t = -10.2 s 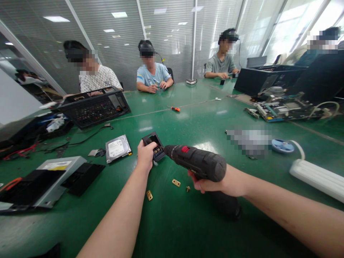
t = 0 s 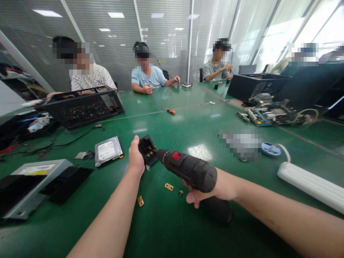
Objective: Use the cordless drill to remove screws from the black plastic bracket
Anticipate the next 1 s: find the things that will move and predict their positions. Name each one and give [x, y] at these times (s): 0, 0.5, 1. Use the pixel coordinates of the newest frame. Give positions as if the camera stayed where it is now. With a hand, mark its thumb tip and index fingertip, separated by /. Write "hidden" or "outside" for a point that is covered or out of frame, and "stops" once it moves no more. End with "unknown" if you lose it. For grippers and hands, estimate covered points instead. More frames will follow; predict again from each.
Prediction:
right hand: [186, 208]/[173, 182] [187, 209]/[189, 193] [187, 209]/[191, 194]

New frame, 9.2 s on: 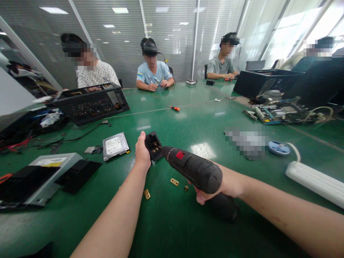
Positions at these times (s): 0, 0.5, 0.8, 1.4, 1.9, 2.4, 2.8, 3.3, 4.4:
right hand: [200, 210]/[185, 189] [201, 212]/[187, 190] [199, 211]/[196, 192] [201, 212]/[195, 189] [202, 215]/[190, 189] [203, 213]/[192, 190] [203, 212]/[196, 192] [201, 211]/[196, 191] [202, 214]/[191, 190]

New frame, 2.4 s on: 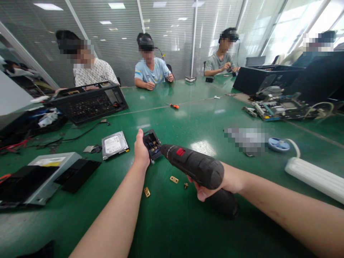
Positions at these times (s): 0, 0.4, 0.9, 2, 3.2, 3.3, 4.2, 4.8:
left hand: [140, 129]/[151, 137] [140, 129]/[151, 136] [140, 129]/[151, 137] [139, 129]/[152, 137] [140, 129]/[152, 136] [140, 129]/[152, 136] [149, 130]/[152, 136] [151, 131]/[152, 135]

